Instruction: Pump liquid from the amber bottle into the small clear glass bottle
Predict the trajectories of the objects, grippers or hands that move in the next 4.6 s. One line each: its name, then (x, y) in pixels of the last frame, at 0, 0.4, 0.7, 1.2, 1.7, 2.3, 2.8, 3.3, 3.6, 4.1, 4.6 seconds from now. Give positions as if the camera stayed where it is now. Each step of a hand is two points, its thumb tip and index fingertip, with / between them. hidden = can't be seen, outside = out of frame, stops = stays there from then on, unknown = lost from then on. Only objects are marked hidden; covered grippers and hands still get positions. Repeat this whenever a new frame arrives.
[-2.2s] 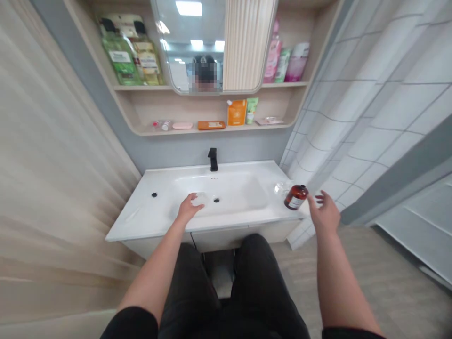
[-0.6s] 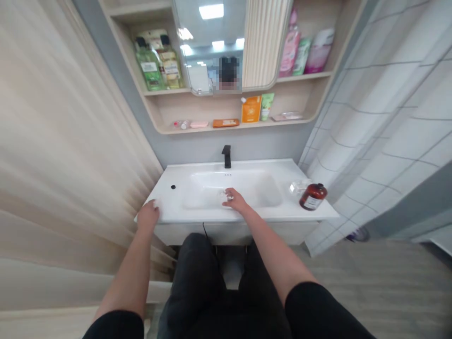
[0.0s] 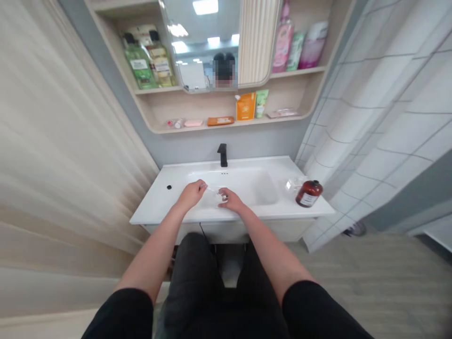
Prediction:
white pump cap with tube: (208, 189) (216, 191) (213, 192) (216, 192) (216, 191) (217, 192) (216, 192) (215, 193) (214, 192) (212, 191) (209, 194)
left hand: (206, 186)/(206, 188) (214, 191)/(213, 192) (218, 192)/(215, 188) (216, 193)/(217, 188) (216, 194)/(217, 188) (216, 194)/(216, 188) (216, 195)/(217, 189) (216, 195)/(217, 189) (217, 193)/(215, 189) (216, 193)/(213, 187) (216, 200)/(211, 191)

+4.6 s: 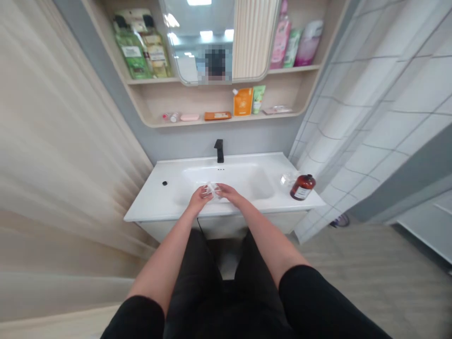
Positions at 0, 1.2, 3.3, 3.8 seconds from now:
frosted clear small bottle: (213, 192) (207, 193) hidden (233, 181)
left hand: (213, 195)/(209, 187) (205, 199)/(198, 183) (218, 202)/(216, 201) (222, 199)/(215, 178)

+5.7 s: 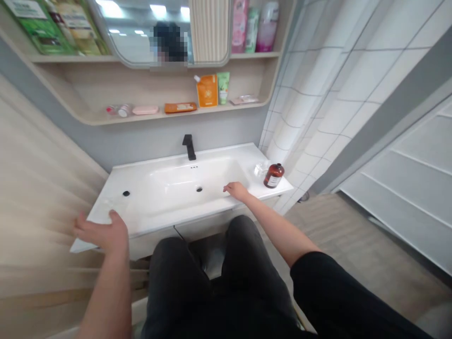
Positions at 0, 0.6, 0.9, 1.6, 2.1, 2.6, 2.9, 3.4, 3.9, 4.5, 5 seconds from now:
small clear glass bottle: (260, 170) (260, 170) (260, 170) (252, 167) (221, 179) (192, 195) stops
left hand: (120, 209)/(91, 206) (182, 200)/(180, 197) (181, 199)/(180, 199) (182, 200)/(181, 201) (186, 201)/(183, 191) (200, 201)/(191, 189) stops

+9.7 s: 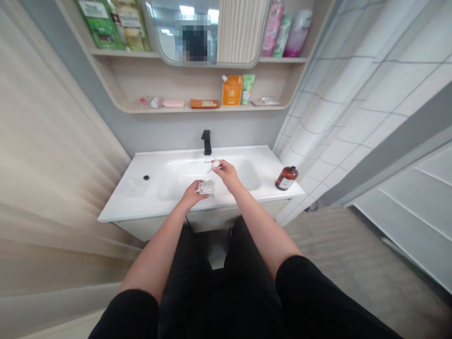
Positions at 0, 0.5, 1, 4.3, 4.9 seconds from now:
amber bottle with white label: (286, 179) (286, 179) (286, 179) (215, 182) (214, 183)
small clear glass bottle: (206, 188) (178, 202) (132, 223) (197, 177) (198, 178)
white pump cap with tube: (215, 165) (206, 177) hidden (143, 196) (143, 196)
left hand: (210, 196)/(204, 183) (184, 210)/(175, 195) (139, 231)/(128, 214) (202, 183)/(196, 171) (200, 185)/(199, 170)
right hand: (212, 167)/(212, 164) (201, 180)/(204, 177) (144, 203)/(140, 203) (217, 191)/(216, 180) (217, 192)/(216, 181)

